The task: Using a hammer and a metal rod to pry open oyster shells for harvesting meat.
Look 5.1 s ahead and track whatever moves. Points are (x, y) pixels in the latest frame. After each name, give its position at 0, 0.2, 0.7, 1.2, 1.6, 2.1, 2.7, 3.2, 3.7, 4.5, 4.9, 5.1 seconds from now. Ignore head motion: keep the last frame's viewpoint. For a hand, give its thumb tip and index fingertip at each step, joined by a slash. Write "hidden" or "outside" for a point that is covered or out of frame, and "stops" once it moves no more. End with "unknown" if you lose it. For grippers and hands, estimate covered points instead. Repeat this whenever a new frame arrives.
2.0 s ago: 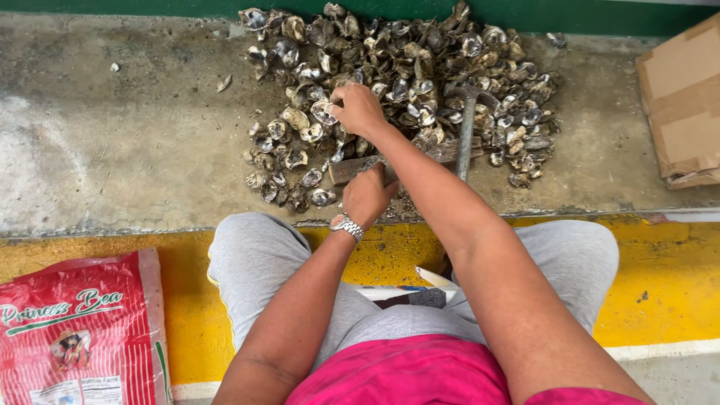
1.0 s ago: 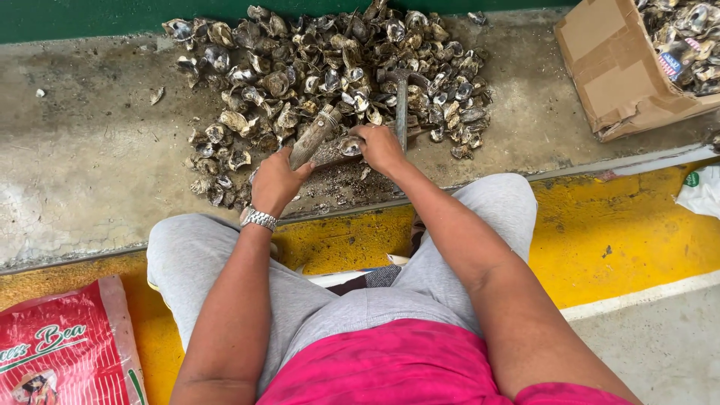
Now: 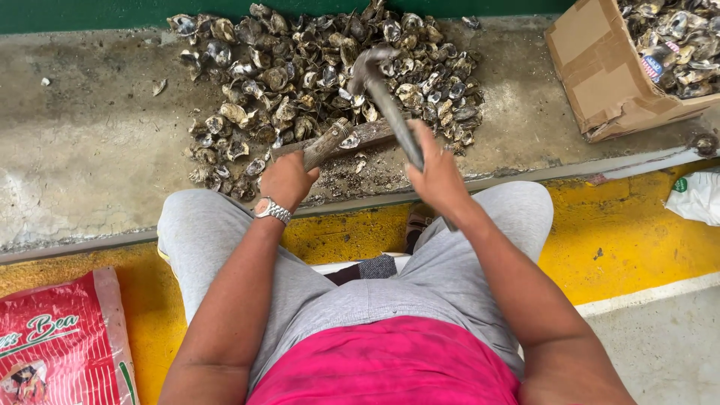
metal claw hammer: (393, 115) (386, 133) (373, 149) (373, 142) (393, 122) (402, 109) stops
wooden-handled prying rod: (323, 145) (324, 144) (324, 145) (325, 144) (326, 145) (325, 144) (330, 138) (334, 141) (314, 123) (333, 134) (333, 142) (346, 133)
pale oyster shell: (350, 141) (350, 141) (350, 141) (350, 141) (350, 141) (350, 141) (365, 125) (368, 119) (431, 64) hidden hidden hidden
grey-white oyster shell: hidden hidden hidden hidden hidden hidden hidden hidden hidden hidden (257, 97) (235, 99)
left hand: (321, 173)/(300, 168) (321, 174)/(301, 171) (323, 172)/(305, 171) (323, 171)/(304, 168) (323, 173)/(306, 172) (320, 172)/(303, 154) (323, 169)/(307, 150) (326, 169)/(312, 152) (312, 153)/(295, 139) (325, 160)/(312, 153) (336, 163)/(321, 162) (331, 164)/(321, 167)
right hand: (411, 163)/(410, 126) (412, 190)/(405, 149) (403, 195)/(396, 160) (401, 195)/(391, 157) (396, 165)/(400, 127) (397, 124)/(397, 120) (363, 130)/(362, 117) (370, 127)/(367, 122) (438, 79)/(436, 73) (377, 91)/(374, 76) (265, 105)/(258, 100) (244, 108)/(240, 106)

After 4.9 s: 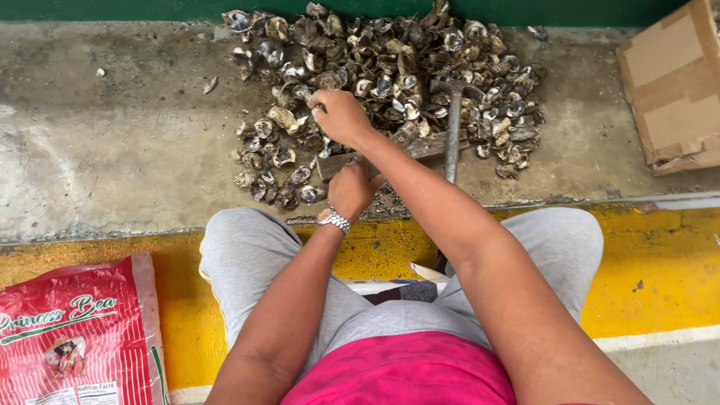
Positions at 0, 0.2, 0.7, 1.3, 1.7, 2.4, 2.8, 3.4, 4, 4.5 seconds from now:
metal claw hammer: (453, 124) (453, 124) (453, 124) (453, 124) (453, 124) (468, 117) (425, 141) (432, 149) (431, 157) (461, 133)
wooden-handled prying rod: (382, 155) (396, 146) (394, 142) (368, 136) (370, 135) (372, 146) (370, 144) (371, 147) stops
grey-white oyster shell: (316, 108) (291, 106) (295, 112) (412, 131) (406, 151) (404, 144) stops
left hand: (383, 177)/(367, 174) (378, 177)/(366, 179) (374, 174)/(364, 174) (370, 165)/(353, 163) (371, 165)/(347, 157) (367, 173)/(348, 165) (365, 174)/(346, 168) (368, 172)/(349, 169) (370, 173)/(350, 168) (367, 178)/(349, 164)
right hand: (319, 113)/(312, 107) (296, 114)/(292, 111) (304, 123)/(297, 121) (417, 138)/(408, 134) (416, 142)/(401, 151) (461, 141)/(472, 119) (447, 185)/(448, 145) (447, 198)/(449, 159) (451, 193)/(450, 155) (448, 148)/(468, 120)

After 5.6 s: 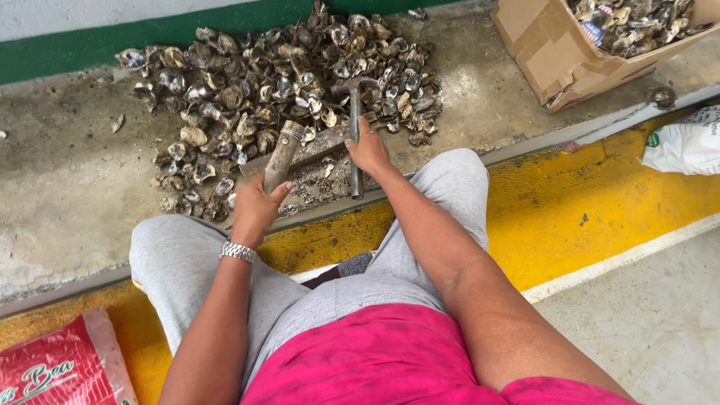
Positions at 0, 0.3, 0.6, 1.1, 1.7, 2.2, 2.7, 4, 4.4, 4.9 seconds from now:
wooden-handled prying rod: (281, 155) (296, 163) (306, 164) (312, 163) (316, 163) (279, 150) (281, 150) (296, 148) (290, 166) (284, 154)
grey-white oyster shell: (307, 134) (328, 140) (334, 141) (339, 140) (340, 138) (460, 55) hidden hidden hidden hidden
pearly oyster shell: hidden hidden hidden hidden hidden hidden hidden (176, 91) (221, 113) (308, 149)
left hand: (292, 185)/(276, 185) (300, 191)/(281, 184) (304, 193)/(287, 181) (308, 191)/(291, 179) (309, 192)/(293, 179) (289, 175)/(274, 176) (291, 174)/(276, 175) (294, 185)/(290, 188) (297, 183)/(286, 185) (291, 174)/(270, 175)
right hand: (352, 145)/(364, 114) (336, 138)/(338, 121) (334, 149)/(331, 134) (339, 142)/(337, 134) (341, 139)/(340, 132) (444, 62)/(441, 54) (371, 108)/(364, 104) (215, 116)/(203, 114) (254, 110)/(250, 99) (330, 147)/(317, 144)

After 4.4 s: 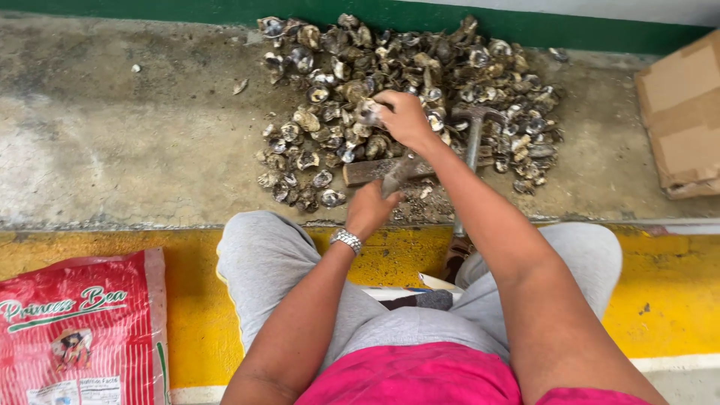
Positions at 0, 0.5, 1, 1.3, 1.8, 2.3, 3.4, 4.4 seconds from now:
metal claw hammer: (472, 146) (472, 146) (476, 152) (486, 148) (470, 183) (453, 191) (453, 190) (454, 184)
pearly oyster shell: (369, 111) (435, 170) (438, 178) stops
left hand: (401, 195)/(386, 191) (402, 185)/(374, 177) (406, 188)/(377, 186) (407, 191)/(378, 189) (407, 192)/(377, 196) (408, 193)/(380, 197) stops
right hand: (380, 108)/(378, 96) (438, 165)/(425, 158) (463, 172)/(465, 169) (483, 190)/(491, 169) (482, 242)/(502, 206) (476, 239)/(488, 204) (474, 239)/(484, 206) (465, 234)/(476, 198)

